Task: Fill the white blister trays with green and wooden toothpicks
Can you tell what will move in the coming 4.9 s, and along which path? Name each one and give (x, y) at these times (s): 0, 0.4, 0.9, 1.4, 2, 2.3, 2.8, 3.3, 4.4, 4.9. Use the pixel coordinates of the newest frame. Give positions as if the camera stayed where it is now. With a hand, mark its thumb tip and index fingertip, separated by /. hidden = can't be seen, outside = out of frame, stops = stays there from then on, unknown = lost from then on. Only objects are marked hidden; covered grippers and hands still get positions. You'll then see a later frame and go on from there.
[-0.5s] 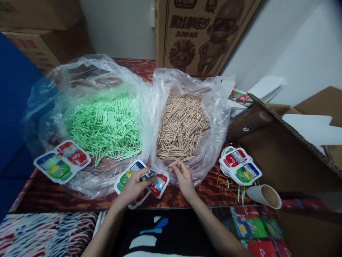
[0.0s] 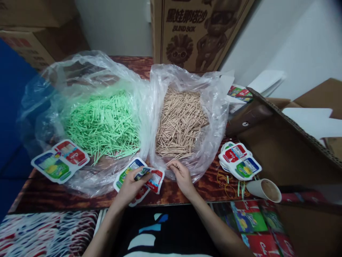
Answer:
green and red soda-print pouch: (150, 178) (149, 175) (147, 174) (146, 173) (144, 171) (143, 172) (140, 171) (139, 174) (143, 173) (143, 173)
bunch of wooden toothpicks: (173, 164) (173, 163) (173, 163) (173, 164) (173, 163) (172, 163) (175, 159) (171, 154) (176, 165) (175, 165)
left hand: (152, 175)/(152, 178) (150, 172)/(148, 176) (149, 171)/(147, 174) (148, 171)/(146, 173) (146, 170)/(145, 171) (145, 171)/(144, 172) (141, 170)/(139, 170) (139, 174)/(139, 173) (145, 173)/(143, 172) (144, 172)/(143, 171)
right hand: (171, 166)/(168, 168) (170, 165)/(167, 167) (171, 165)/(167, 167) (170, 164)/(167, 167) (170, 164)/(167, 166) (170, 164)/(167, 166) (178, 156)/(175, 157) (174, 158)/(171, 162) (171, 163)/(167, 166) (169, 164)/(165, 167)

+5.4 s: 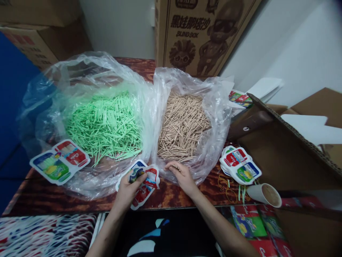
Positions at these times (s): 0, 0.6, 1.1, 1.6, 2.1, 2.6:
green and red soda-print pouch: (145, 176) (152, 174) (159, 172) (159, 175) (162, 174) (163, 175)
bunch of wooden toothpicks: (175, 168) (174, 165) (175, 153) (174, 157) stops
left hand: (147, 175)/(145, 175) (153, 173)/(150, 175) (159, 169)/(158, 172) (161, 171)/(159, 175) (163, 170)/(162, 172) (165, 173)/(163, 174)
right hand: (169, 166)/(165, 170) (169, 163)/(165, 166) (168, 152)/(164, 155) (168, 155)/(164, 157) (170, 148)/(169, 152) (169, 149)/(169, 151)

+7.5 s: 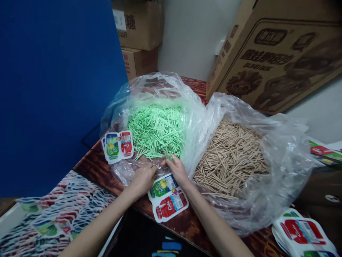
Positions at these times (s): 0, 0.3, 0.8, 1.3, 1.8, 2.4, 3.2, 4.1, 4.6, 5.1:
green and red soda-print pouch: (167, 197) (167, 197) (167, 197) (167, 197) (167, 197) (167, 197) (169, 198) (168, 193) (168, 190) (163, 183)
bunch of green toothpicks: (169, 158) (169, 156) (169, 156) (168, 156) (170, 163) (176, 165) (174, 169) (179, 173) (185, 176) (184, 178)
left hand: (154, 175)/(156, 176) (154, 157)/(156, 158) (168, 156)/(166, 139) (164, 161)/(166, 146) (160, 165)/(164, 164) (156, 155)/(158, 156) (167, 183)/(167, 179) (161, 178)/(163, 180) (159, 177)/(166, 172) (155, 171)/(158, 167)
right hand: (166, 158)/(164, 159) (167, 157)/(165, 157) (165, 157)/(166, 163) (167, 158)/(165, 160) (167, 163)/(164, 166) (172, 164)/(167, 165) (170, 167)/(165, 168) (174, 171)/(168, 171) (178, 174)/(173, 173) (180, 174)/(174, 174)

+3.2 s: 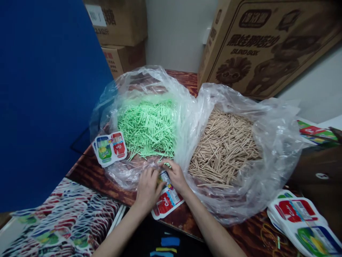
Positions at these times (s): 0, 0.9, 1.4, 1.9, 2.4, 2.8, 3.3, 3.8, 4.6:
green and red soda-print pouch: (165, 194) (162, 190) (161, 187) (156, 181) (150, 175) (142, 173) (141, 174) (142, 176) (148, 183)
bunch of green toothpicks: (167, 165) (172, 169) (177, 171) (176, 173) (177, 171) (177, 172) stops
left hand: (163, 180)/(162, 176) (155, 175)/(158, 178) (153, 175)/(159, 169) (148, 169)/(151, 166) (141, 166)/(144, 163) (132, 163)/(134, 163) (132, 163)/(133, 160) (135, 163)/(135, 161) (141, 166)/(142, 167)
right hand: (163, 164)/(158, 166) (167, 168)/(161, 168) (171, 170)/(165, 170) (172, 169)/(166, 170) (171, 169)/(166, 172) (170, 170)/(166, 172) (170, 172)/(165, 174) stops

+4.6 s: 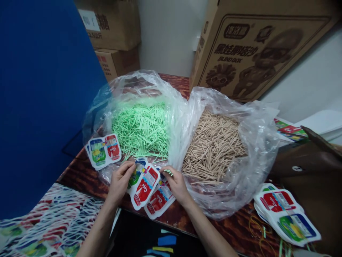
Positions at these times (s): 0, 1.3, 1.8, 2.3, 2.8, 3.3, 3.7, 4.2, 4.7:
green and red soda-print pouch: (142, 182) (149, 188) (149, 189) (148, 189) (147, 188) (148, 190) (150, 190) (149, 189) (147, 190)
left hand: (136, 166)/(137, 167) (143, 170)/(145, 171) (145, 172)/(146, 173) (143, 172)/(145, 173) stops

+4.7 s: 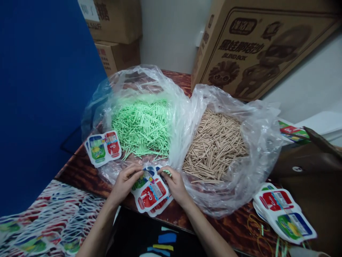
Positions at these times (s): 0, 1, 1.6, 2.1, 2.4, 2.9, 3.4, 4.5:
green and red soda-print pouch: (148, 188) (149, 187) (154, 191) (168, 195) (171, 194) (172, 186) (175, 188) (191, 201)
bunch of green toothpicks: (167, 173) (165, 167) (165, 152) (177, 160) (174, 166) hidden hidden hidden
left hand: (143, 172)/(145, 173) (143, 171)/(145, 173) (146, 173)/(148, 173) (162, 173)/(162, 176) (163, 172)/(165, 173) (164, 171)/(165, 171) (173, 188)/(171, 190) (190, 189)/(188, 194)
right hand: (162, 171)/(158, 174) (161, 168)/(158, 171) (163, 147)/(161, 149) (172, 157)/(170, 158) (171, 169)/(168, 158) (175, 174)/(170, 173) (184, 182)/(181, 188) (199, 197)/(202, 207)

